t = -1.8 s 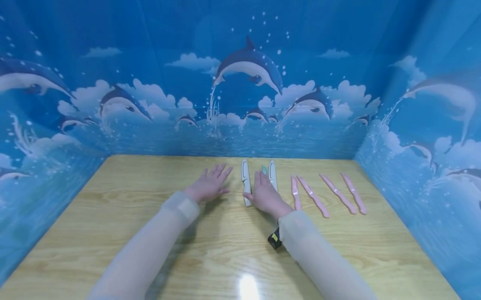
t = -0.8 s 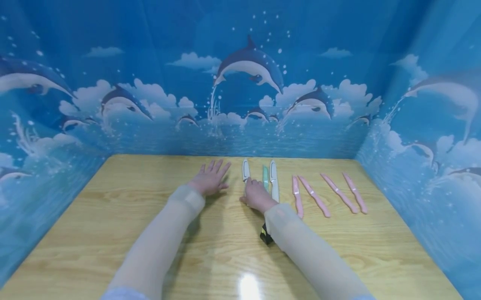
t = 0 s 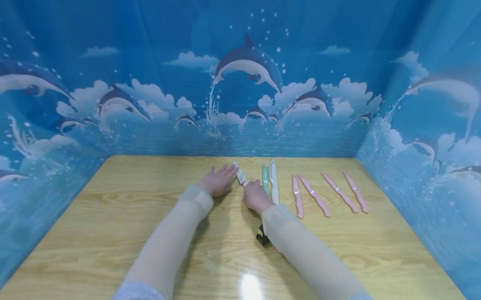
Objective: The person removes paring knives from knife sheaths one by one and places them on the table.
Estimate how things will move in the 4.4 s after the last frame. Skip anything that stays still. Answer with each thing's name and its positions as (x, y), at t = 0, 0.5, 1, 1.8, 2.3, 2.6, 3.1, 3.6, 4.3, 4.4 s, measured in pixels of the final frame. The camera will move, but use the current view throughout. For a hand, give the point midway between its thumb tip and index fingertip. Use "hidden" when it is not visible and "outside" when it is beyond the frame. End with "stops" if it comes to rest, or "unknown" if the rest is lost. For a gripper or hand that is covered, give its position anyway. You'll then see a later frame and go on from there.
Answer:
white-handled paring knife: (246, 184) (246, 184) (247, 185) (251, 186) (252, 193) (253, 197) (255, 205) stops
white knife sheath: (239, 173) (237, 177) (235, 179) (235, 184) (235, 193) (236, 198) (236, 207) stops
left hand: (234, 178) (234, 180) (235, 182) (236, 189) (237, 199) (238, 204) (240, 212) stops
right hand: (250, 194) (251, 186) (250, 185) (249, 187) (251, 196) (254, 201) (256, 209) stops

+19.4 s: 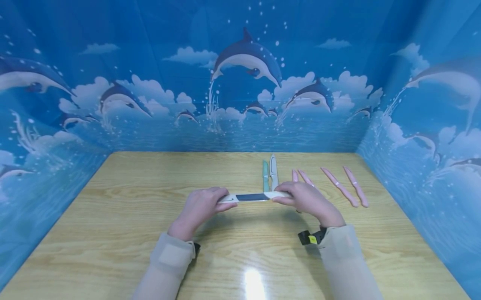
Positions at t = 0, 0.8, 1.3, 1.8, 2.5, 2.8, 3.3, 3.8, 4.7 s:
white-handled paring knife: (268, 195) (269, 195) (270, 194) (271, 194) (275, 192) (278, 189) (280, 182) (274, 177) (230, 172)
white knife sheath: (224, 200) (223, 199) (223, 199) (222, 199) (218, 196) (214, 194) (214, 192) (210, 185) (188, 182)
left hand: (229, 205) (229, 205) (228, 205) (228, 205) (224, 199) (221, 197) (220, 195) (214, 186) (188, 184)
right hand: (273, 199) (274, 199) (275, 199) (276, 199) (282, 195) (285, 192) (287, 188) (282, 184) (234, 179)

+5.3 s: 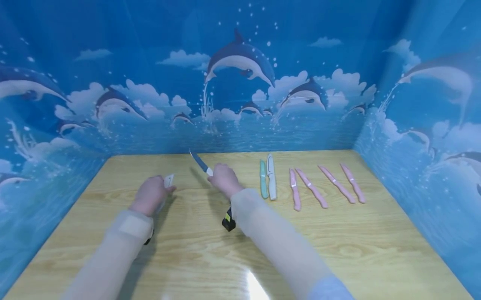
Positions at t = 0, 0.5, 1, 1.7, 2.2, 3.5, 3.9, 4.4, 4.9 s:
white-handled paring knife: (209, 172) (199, 181) (197, 185) (193, 187) stops
right hand: (211, 177) (198, 186) (197, 192) (192, 193) (190, 195) (189, 195) (189, 194) (198, 186) (224, 176)

